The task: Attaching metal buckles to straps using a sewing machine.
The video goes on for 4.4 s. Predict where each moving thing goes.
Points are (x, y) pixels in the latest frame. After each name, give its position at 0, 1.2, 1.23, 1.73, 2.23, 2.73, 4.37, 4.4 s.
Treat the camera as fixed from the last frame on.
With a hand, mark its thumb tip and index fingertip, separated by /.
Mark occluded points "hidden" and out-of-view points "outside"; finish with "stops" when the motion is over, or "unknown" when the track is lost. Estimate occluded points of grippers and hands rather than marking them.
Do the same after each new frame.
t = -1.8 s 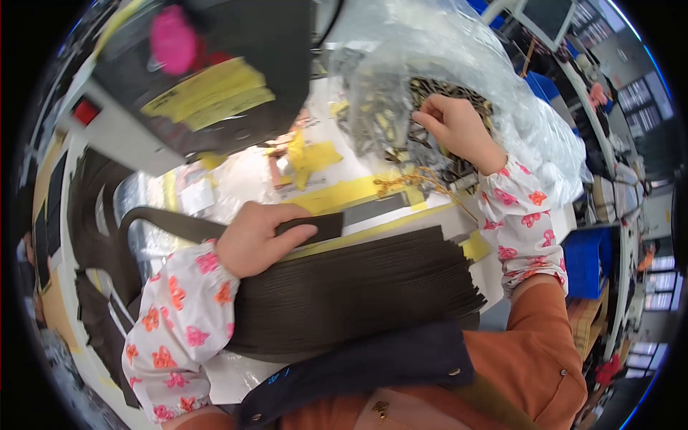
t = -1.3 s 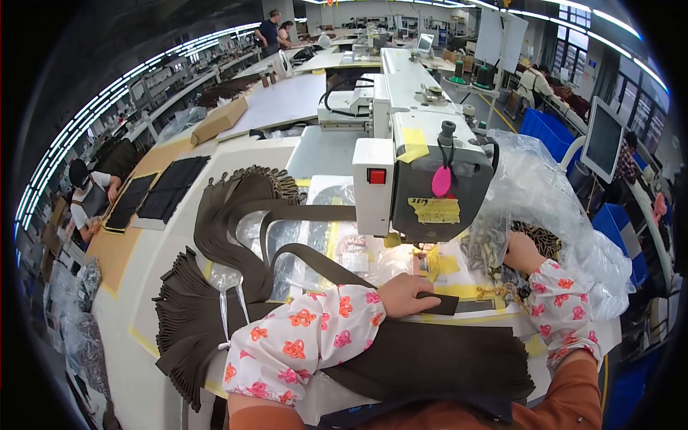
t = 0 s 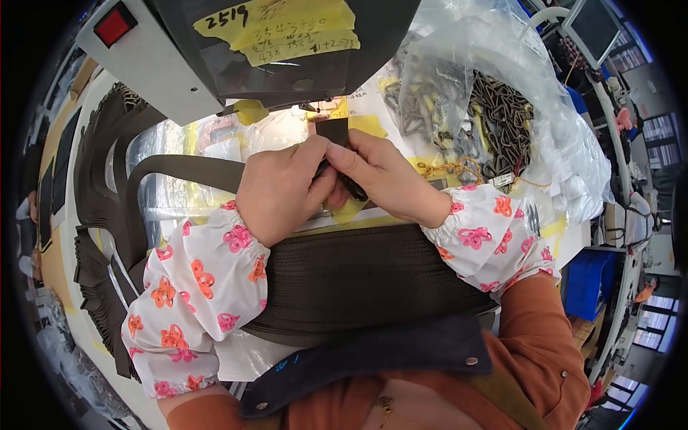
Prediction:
dark olive webbing strap: (188, 168) (193, 174) (194, 176) (195, 175) (225, 154) (220, 151) (199, 143) (197, 144)
metal snap hook buckle: (353, 188) (336, 181) (336, 181) (359, 196) (382, 183) (363, 130) (321, 124) (321, 125)
left hand: (330, 164)/(322, 150) (322, 157)/(312, 166) (321, 155)/(312, 166) (319, 149)/(314, 145) (306, 157)/(312, 140) (309, 161)/(328, 141) (299, 148)/(317, 133) (299, 149)/(316, 134)
right hand: (331, 146)/(326, 162) (334, 151)/(343, 163) (334, 150)/(343, 163) (337, 140)/(335, 157) (345, 127)/(332, 152) (339, 146)/(339, 110) (342, 155)/(334, 142) (342, 155)/(334, 142)

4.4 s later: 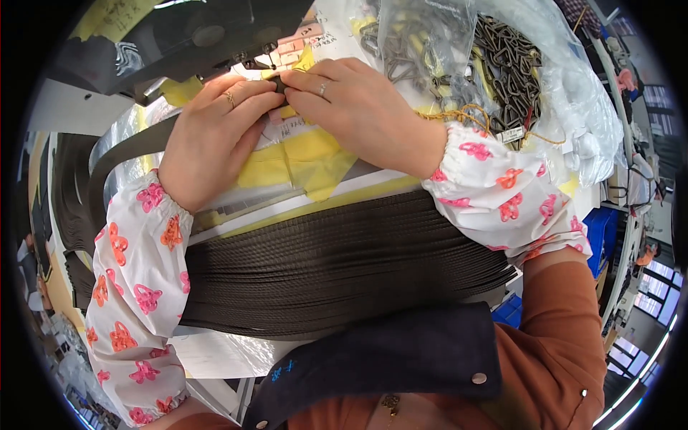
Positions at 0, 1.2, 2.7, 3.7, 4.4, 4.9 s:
dark olive webbing strap: (142, 142) (141, 140) (140, 128) (134, 137) (110, 148) (170, 134)
metal snap hook buckle: (284, 85) (292, 85) (286, 67) (287, 85) (282, 72) (313, 87)
left hand: (261, 118)/(279, 97) (252, 114)/(262, 96) (246, 96)/(259, 80) (256, 110)/(258, 102) (204, 102)/(200, 88) (129, 154)/(127, 150)
right hand: (315, 117)/(303, 102) (325, 106)/(302, 91) (321, 85)/(300, 73) (321, 96)/(300, 89) (312, 80)/(293, 74) (327, 102)/(315, 83)

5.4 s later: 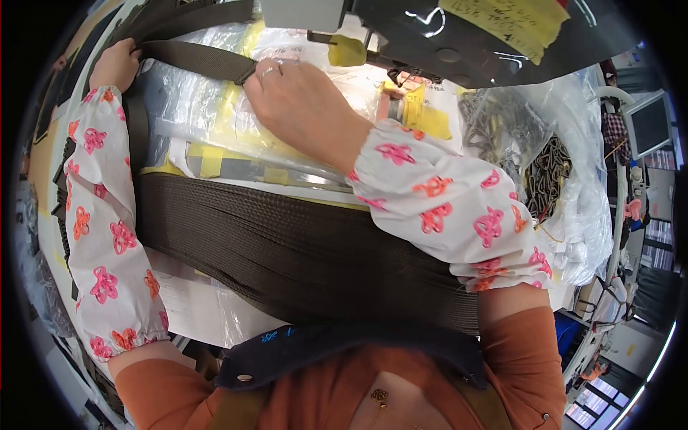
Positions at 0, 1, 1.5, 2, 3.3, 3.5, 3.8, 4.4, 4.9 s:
dark olive webbing strap: hidden (301, 163) (240, 92) (231, 88) (240, 93) (248, 88) (252, 94) (257, 107) (252, 100)
metal snap hook buckle: hidden hidden hidden (500, 151) (408, 150) (403, 162) (396, 178) (403, 189) (397, 184)
left hand: (139, 47)/(135, 44) (244, 141)/(259, 111) (354, 172)/(335, 166) (360, 164)/(345, 159) (369, 143)/(375, 124) (378, 148)/(380, 127) (374, 127)/(367, 120) (363, 150)/(392, 120) (382, 132)/(363, 135)
right hand: (272, 105)/(269, 92) (388, 214)/(391, 206) (504, 161)/(505, 158) (505, 156)/(506, 143) (390, 158)/(406, 153) (381, 148)/(377, 151) (399, 139)/(382, 168) (404, 126)/(381, 149) (395, 131)/(395, 146)

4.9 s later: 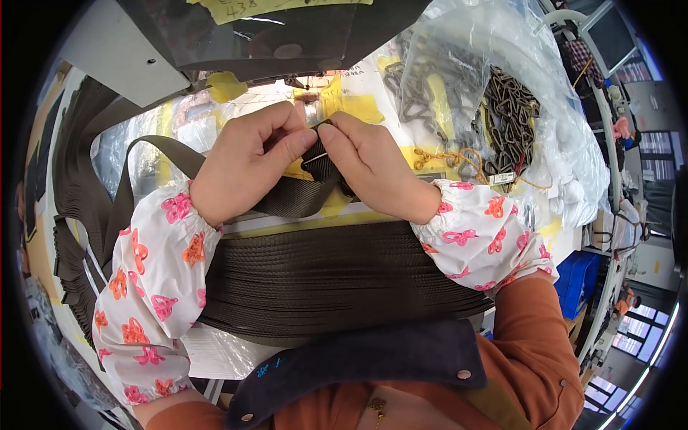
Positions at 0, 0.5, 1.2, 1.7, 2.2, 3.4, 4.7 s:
dark olive webbing strap: (179, 154) (177, 143) (213, 106) (221, 108) (219, 110) (200, 104) (185, 105)
metal snap hook buckle: (342, 183) (355, 171) (339, 115) (344, 106) (337, 111) (311, 109) (315, 103)
left hand: (309, 136)/(294, 145) (322, 160)/(327, 136) (291, 128)/(299, 114) (295, 135)/(313, 109) (292, 141)/(304, 115) (288, 151)/(302, 130) (279, 137)/(301, 116)
right hand: (322, 131)/(331, 145) (331, 107)/(322, 134) (346, 109)/(333, 95) (332, 119)/(335, 89) (328, 122)/(332, 92) (330, 132)/(319, 114) (340, 137)/(330, 116)

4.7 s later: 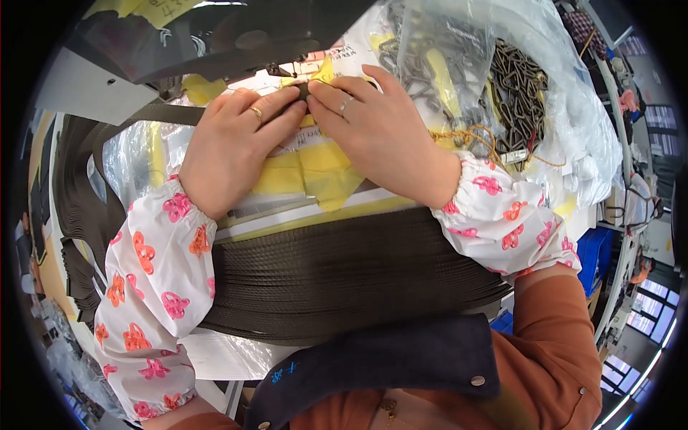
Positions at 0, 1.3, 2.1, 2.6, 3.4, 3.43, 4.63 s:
dark olive webbing strap: (172, 113) (175, 105) (178, 107) (176, 112) (178, 103) (177, 103) (139, 128)
metal snap hook buckle: (308, 92) (305, 78) (304, 84) (305, 95) (302, 79) (301, 78) hidden
left hand: (274, 132)/(295, 107) (257, 107)/(275, 90) (263, 112)/(278, 95) (272, 132)/(279, 120) (252, 106)/(273, 89) (251, 106)/(272, 89) (95, 131)/(87, 139)
right hand: (339, 125)/(325, 104) (339, 99)/(318, 80) (344, 106)/(316, 86) (337, 125)/(320, 104) (335, 92)/(321, 84) (336, 91)/(321, 84) (205, 159)/(207, 153)

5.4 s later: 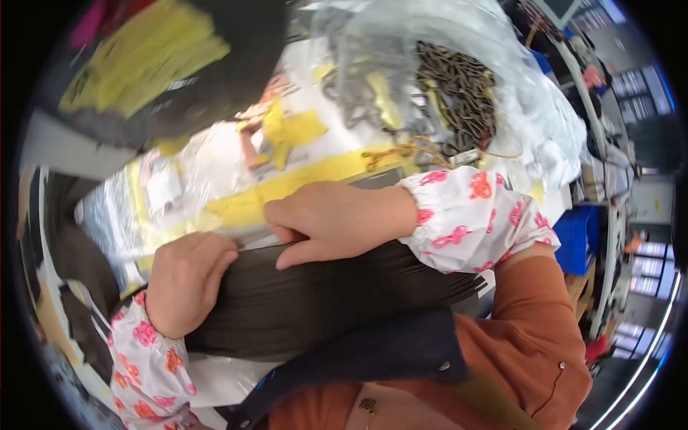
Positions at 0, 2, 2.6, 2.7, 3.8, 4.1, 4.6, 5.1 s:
dark olive webbing strap: (253, 253) (131, 221) (139, 221) (140, 219) (142, 223) (143, 223) (176, 201) (177, 172)
metal snap hook buckle: hidden (289, 168) (302, 192) (304, 194) (283, 193) (283, 197) (320, 197) (302, 136)
left hand: (227, 252)/(225, 251) (254, 185)/(247, 181) (249, 176)/(244, 168) (239, 169)/(237, 167) (258, 170)/(253, 189) (258, 181)/(252, 188) (246, 169)/(253, 139) (249, 174)/(260, 148)
right hand: (287, 258)/(295, 231) (269, 174)/(276, 161) (275, 153)/(272, 177) (275, 156)/(271, 180) (273, 160)/(280, 171) (268, 164)/(275, 181) (276, 128)/(262, 160) (273, 149)/(282, 109)

